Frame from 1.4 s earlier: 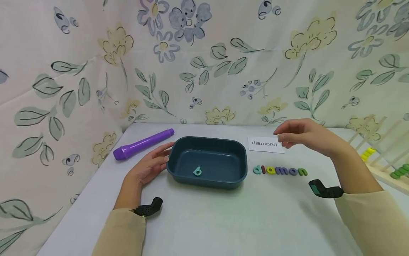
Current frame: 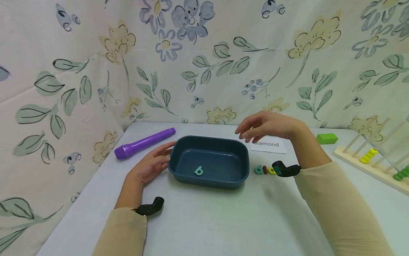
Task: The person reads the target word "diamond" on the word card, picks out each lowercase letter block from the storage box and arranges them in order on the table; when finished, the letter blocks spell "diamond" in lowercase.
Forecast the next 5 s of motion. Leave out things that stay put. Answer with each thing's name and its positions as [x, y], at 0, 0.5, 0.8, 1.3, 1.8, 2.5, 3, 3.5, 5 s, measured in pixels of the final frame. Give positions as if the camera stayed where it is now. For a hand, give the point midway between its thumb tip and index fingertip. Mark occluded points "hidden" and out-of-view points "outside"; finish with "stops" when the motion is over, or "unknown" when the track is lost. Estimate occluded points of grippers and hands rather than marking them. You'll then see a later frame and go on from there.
teal lowercase letter d block: [199, 171] [199, 171] [199, 171] [199, 171] [199, 171] [199, 171] [200, 172] [199, 168] [199, 146]
right hand: [240, 136] [224, 141] [216, 142] [207, 148] [201, 161] [202, 172] [202, 173] [200, 170] [199, 147]

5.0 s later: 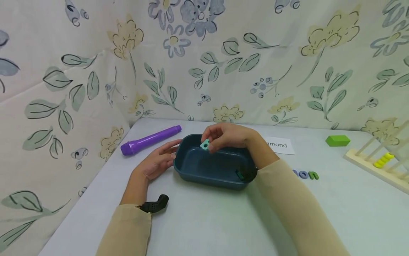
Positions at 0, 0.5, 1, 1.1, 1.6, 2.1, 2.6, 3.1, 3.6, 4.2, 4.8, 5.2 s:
teal lowercase letter d block: [205, 145] [215, 144] [224, 148] [227, 149] [241, 147] [252, 143] [259, 143] [267, 141] [284, 146] [307, 152] [328, 158] [334, 163]
right hand: [206, 146] [215, 144] [225, 147] [227, 149] [240, 149] [252, 140] [259, 139] [265, 142] [281, 147] [308, 153] [331, 158] [335, 163]

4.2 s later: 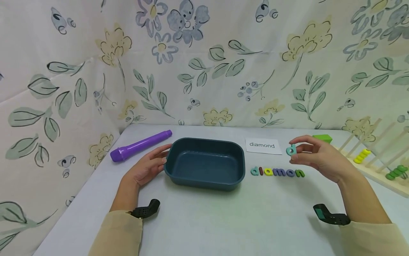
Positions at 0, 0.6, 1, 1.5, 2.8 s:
teal lowercase letter d block: [291, 150] [310, 155] [317, 160] [316, 169] [310, 172]
right hand: [292, 151] [313, 156] [317, 160] [316, 169] [310, 173]

